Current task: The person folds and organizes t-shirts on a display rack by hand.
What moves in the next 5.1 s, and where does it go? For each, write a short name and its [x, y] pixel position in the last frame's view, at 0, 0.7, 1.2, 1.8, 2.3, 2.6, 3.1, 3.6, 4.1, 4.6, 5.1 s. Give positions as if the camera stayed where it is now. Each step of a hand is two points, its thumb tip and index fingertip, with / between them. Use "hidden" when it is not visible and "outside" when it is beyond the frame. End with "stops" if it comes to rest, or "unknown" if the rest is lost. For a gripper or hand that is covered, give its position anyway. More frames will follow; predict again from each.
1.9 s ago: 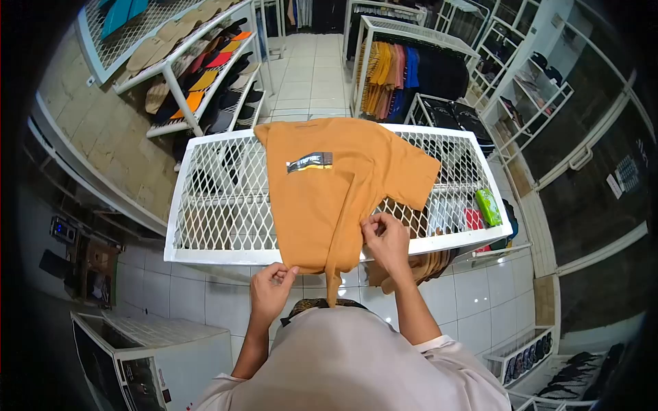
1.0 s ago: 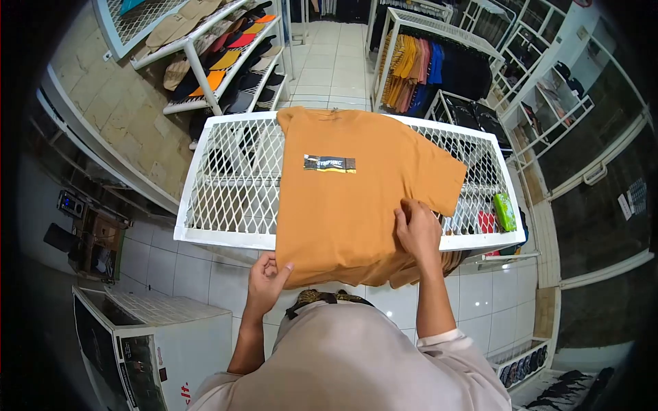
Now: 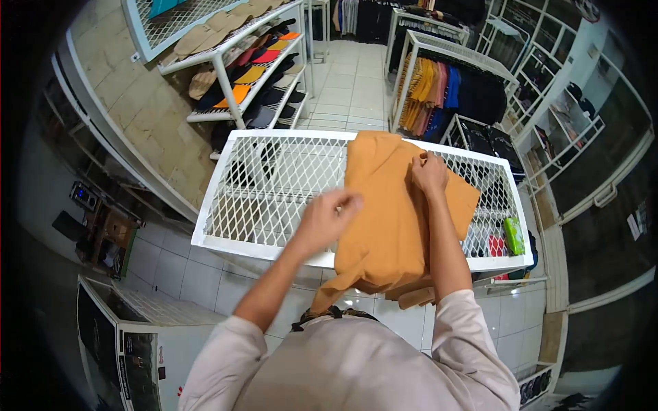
orange t-shirt with chest print: [389, 211] [379, 211] [349, 211] [347, 216] [354, 223] [353, 229] [350, 236] [355, 237] [357, 232] [363, 182] [358, 198]
left hand: [359, 204]/[356, 198] [317, 111]/[318, 117] [270, 142]/[262, 132] [284, 256]/[280, 261] [272, 264]/[287, 261] [285, 267]/[306, 263] [265, 268]/[269, 256] [264, 274]/[275, 264] [268, 207]/[267, 185] [287, 105]/[288, 100] [291, 158]/[290, 162]
right hand: [417, 158]/[423, 157] [425, 192]/[436, 180] [431, 195]/[440, 182] [420, 252]/[425, 260] [435, 254]/[433, 255] [426, 256]/[432, 244] [439, 262]/[443, 248] [449, 255]/[453, 242] [456, 207]/[462, 194] [457, 114]/[473, 113] [429, 170]/[442, 161]

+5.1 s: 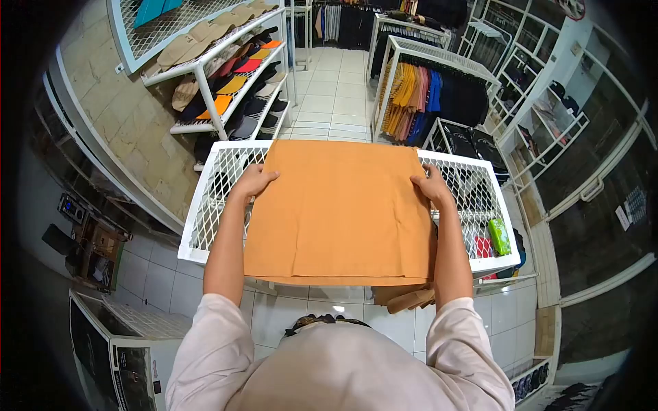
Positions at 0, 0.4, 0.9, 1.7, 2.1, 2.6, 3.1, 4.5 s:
orange t-shirt with chest print: [341, 206] [343, 204] [339, 193] [343, 221] stops
left hand: [273, 169]/[272, 173] [267, 231]/[263, 224] [221, 206]/[234, 216] [251, 280]/[252, 289] [258, 289]/[256, 289] [263, 304]/[246, 294] [226, 388]/[215, 384] unknown
right hand: [411, 175]/[424, 166] [419, 226]/[432, 206] [468, 221]/[470, 201] [433, 286]/[457, 264] [428, 295]/[457, 267] [385, 290]/[392, 270] [259, 376]/[248, 367] outside

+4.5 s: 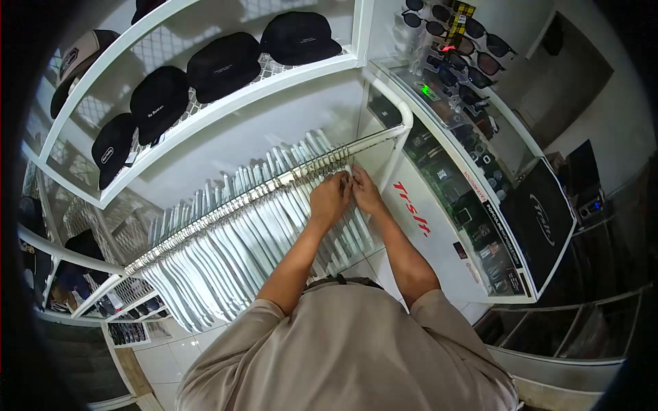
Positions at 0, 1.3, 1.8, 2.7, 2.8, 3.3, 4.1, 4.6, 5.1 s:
white clothes hanger: [350, 195] [449, 334] outside outside outside outside outside outside hidden
left hand: [350, 184]/[344, 174] [425, 320]/[429, 312] outside outside outside outside outside outside outside
right hand: [352, 179]/[352, 167] [441, 353]/[467, 350] outside outside outside outside outside outside outside

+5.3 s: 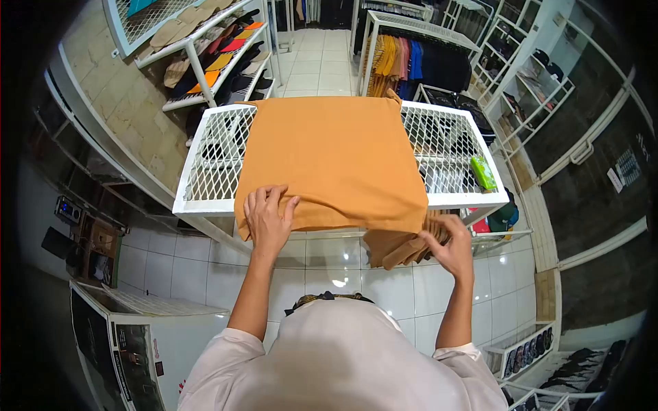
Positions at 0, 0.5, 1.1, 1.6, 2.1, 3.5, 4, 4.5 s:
left hand: [292, 198]/[283, 189] [295, 201]/[281, 199] [283, 181]/[267, 172] [279, 179]/[272, 174] [282, 170]/[272, 161] [252, 242]/[253, 239] [293, 195]/[283, 189] [291, 182]/[276, 174]
right hand: [430, 230]/[435, 218] [417, 205]/[419, 193] [372, 175]/[379, 167] [371, 179]/[383, 181] [376, 174]/[393, 160] [417, 232]/[417, 227] [373, 185]/[381, 185] [379, 167]/[385, 160]

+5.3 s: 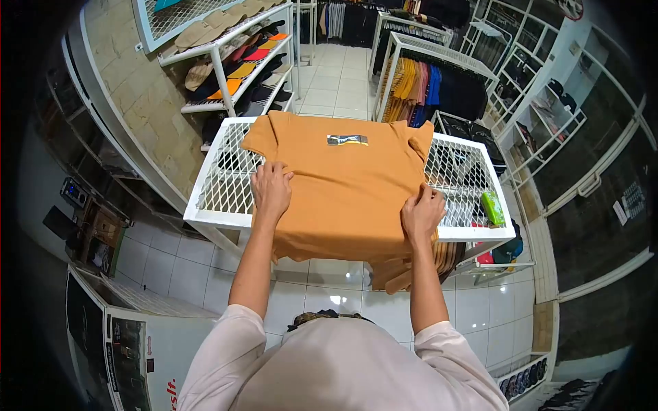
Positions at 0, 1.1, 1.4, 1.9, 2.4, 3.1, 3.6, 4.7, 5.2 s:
orange t-shirt with chest print: [344, 188] [342, 189] [343, 189] [340, 208] [338, 199] [330, 192] [334, 182] [298, 255] [354, 310]
white clothes hanger: hidden hidden hidden hidden [349, 132] [348, 129] [352, 107] [315, 158] [330, 233]
left hand: [290, 173]/[284, 167] [301, 186]/[296, 173] [277, 234]/[278, 226] [283, 257]/[280, 251] [293, 202]/[287, 182] [292, 206]/[288, 181] [293, 201]/[287, 184] [288, 188]/[281, 173] [316, 268]/[299, 262]
right hand: [415, 197]/[423, 185] [408, 195]/[415, 178] [403, 242]/[403, 230] [391, 254]/[395, 248] [372, 205]/[387, 193] [353, 135]/[362, 140] [353, 76]/[358, 83] [313, 195]/[336, 195] [363, 270]/[358, 263]

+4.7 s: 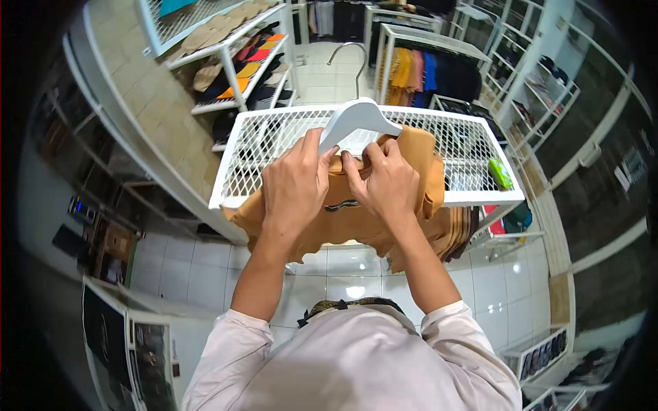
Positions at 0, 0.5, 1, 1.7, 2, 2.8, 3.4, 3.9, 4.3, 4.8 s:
orange t-shirt with chest print: [339, 214] [396, 260] [425, 297] [451, 281] [471, 262] [464, 268] [439, 292] [454, 297] [459, 301] [454, 305]
white clothes hanger: [358, 115] [374, 181] [414, 211] [463, 208] [483, 206] [451, 222] [436, 248] [453, 271] [465, 271] [459, 277]
green lint roller: [501, 174] [501, 174] [501, 174] [501, 174] [501, 174] [499, 208] [471, 239] [501, 244] [505, 251] [499, 238]
left hand: [330, 149]/[321, 136] [360, 220]/[344, 216] [396, 252]/[380, 250] [428, 241]/[418, 220] [473, 227]/[461, 208] [449, 217]/[432, 219] [432, 244]/[416, 241] [447, 260]/[433, 255] [457, 262]/[444, 254] [449, 276]/[450, 261]
right hand: [348, 158]/[367, 158] [402, 217]/[396, 212] [434, 236]/[430, 229] [468, 232]/[473, 217] [488, 212]/[490, 198] [488, 217]/[507, 191] [464, 246]/[490, 225] [488, 246]/[511, 233] [489, 256]/[513, 243] [492, 242]/[509, 229]

